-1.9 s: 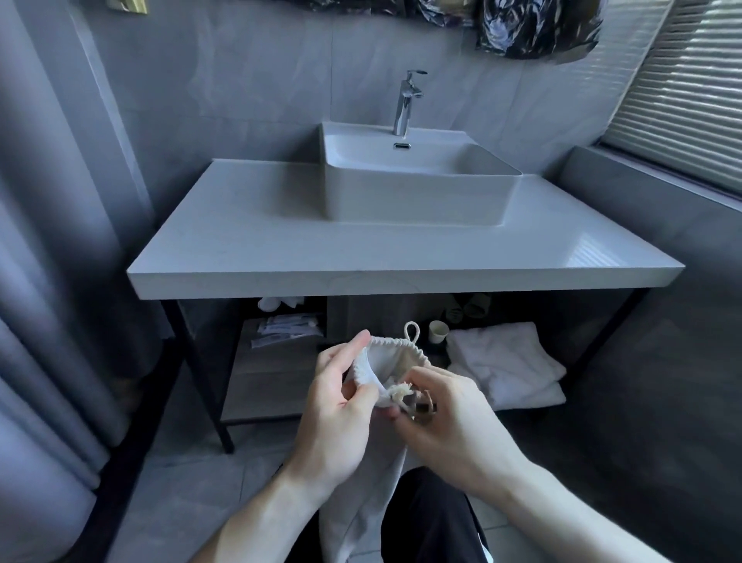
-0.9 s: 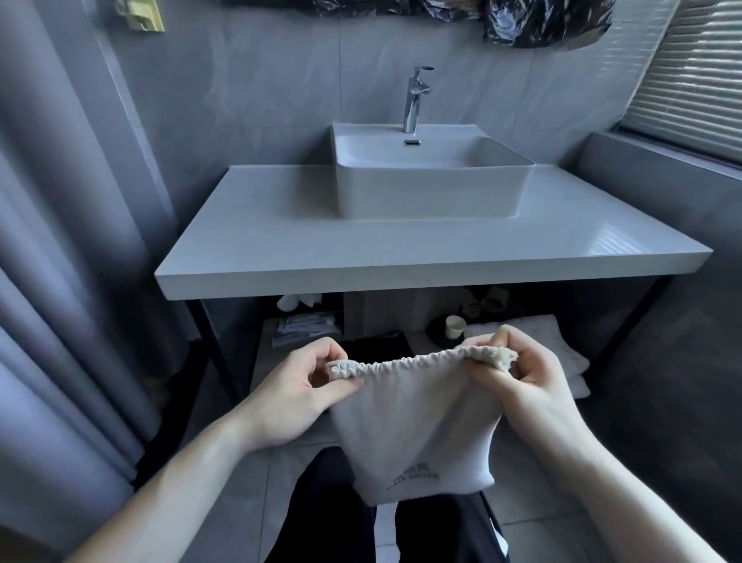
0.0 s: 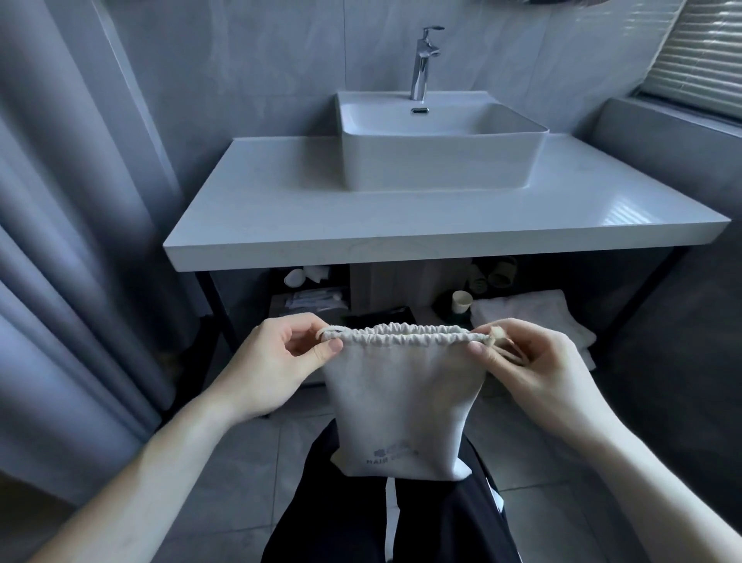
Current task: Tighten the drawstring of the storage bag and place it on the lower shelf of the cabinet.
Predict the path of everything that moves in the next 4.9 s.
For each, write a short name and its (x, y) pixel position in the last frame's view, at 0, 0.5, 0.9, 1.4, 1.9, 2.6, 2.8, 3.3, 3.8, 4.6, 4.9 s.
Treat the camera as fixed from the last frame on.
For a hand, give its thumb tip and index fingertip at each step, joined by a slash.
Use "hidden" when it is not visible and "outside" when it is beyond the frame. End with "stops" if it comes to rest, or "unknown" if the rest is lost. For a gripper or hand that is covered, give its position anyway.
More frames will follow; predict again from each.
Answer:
beige drawstring hair dryer bag: (402, 400) (404, 399) (405, 396) (419, 377) (399, 380) (401, 482) (398, 467) (398, 454) (404, 432) (402, 375) (413, 480)
left hand: (341, 337)/(337, 347) (308, 311)/(315, 340) (307, 299)/(293, 327) (267, 279)/(256, 303) (274, 245)/(227, 270) (252, 330)/(264, 293) (276, 374)/(336, 389) (348, 339)/(329, 374) (327, 315)/(317, 354) (268, 262)/(253, 311) (283, 306)/(270, 354)
right hand: (469, 345)/(473, 344) (503, 318)/(477, 319) (524, 299)/(497, 294) (562, 292)/(540, 283) (567, 259)/(544, 246) (558, 314)/(525, 308) (538, 323)/(508, 330) (497, 341)/(483, 353) (482, 320)/(489, 344) (575, 281)/(567, 315) (569, 305)/(554, 345)

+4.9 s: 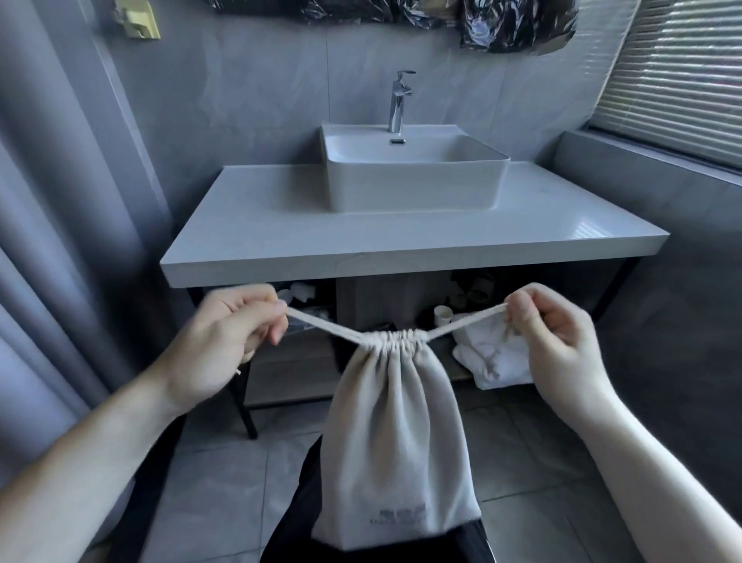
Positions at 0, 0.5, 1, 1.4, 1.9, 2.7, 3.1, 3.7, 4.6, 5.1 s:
beige drawstring hair dryer bag: (394, 441) (386, 454) (396, 441) (401, 445) (390, 423) (370, 355) (379, 349) (374, 342) stops
left hand: (282, 301)/(271, 339) (297, 312)/(289, 342) (322, 365)/(329, 369) (384, 443)/(366, 413) (362, 397)/(364, 407) (358, 347)/(365, 363) (362, 343)/(362, 353) (354, 340)/(343, 351) (357, 351)/(338, 346) (356, 343)/(340, 337)
right hand: (516, 294)/(507, 328) (442, 348)/(430, 373) (427, 389)/(442, 414) (444, 428)/(442, 423) (418, 427)/(422, 419) (380, 355)/(388, 353) (386, 348)/(394, 349) (378, 342)/(391, 343) (366, 355)/(369, 356) (375, 374)/(384, 360)

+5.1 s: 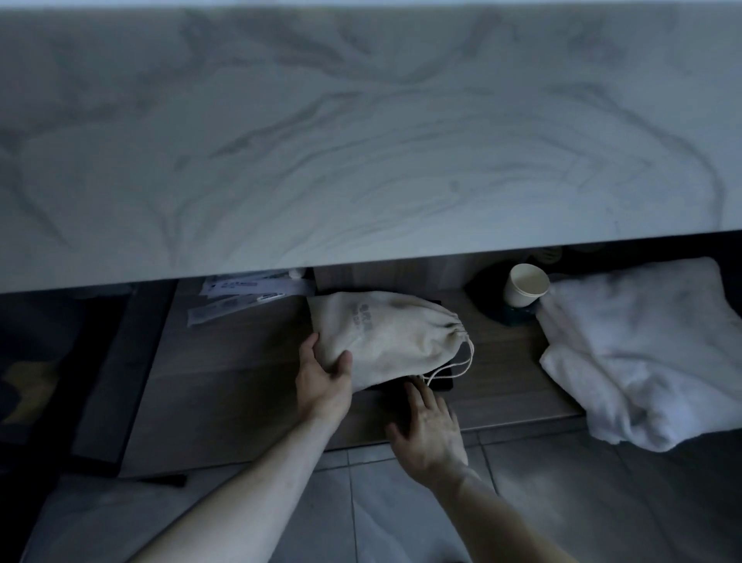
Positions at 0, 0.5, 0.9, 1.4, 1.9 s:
left hand: (348, 352)/(317, 334) (348, 384)/(316, 353) (336, 386)/(317, 357) (340, 387)/(315, 357) (347, 399)/(322, 354)
right hand: (387, 421)/(406, 378) (426, 425)/(427, 397) (427, 409)/(452, 366) (421, 412)/(456, 358) (416, 398)/(437, 351)

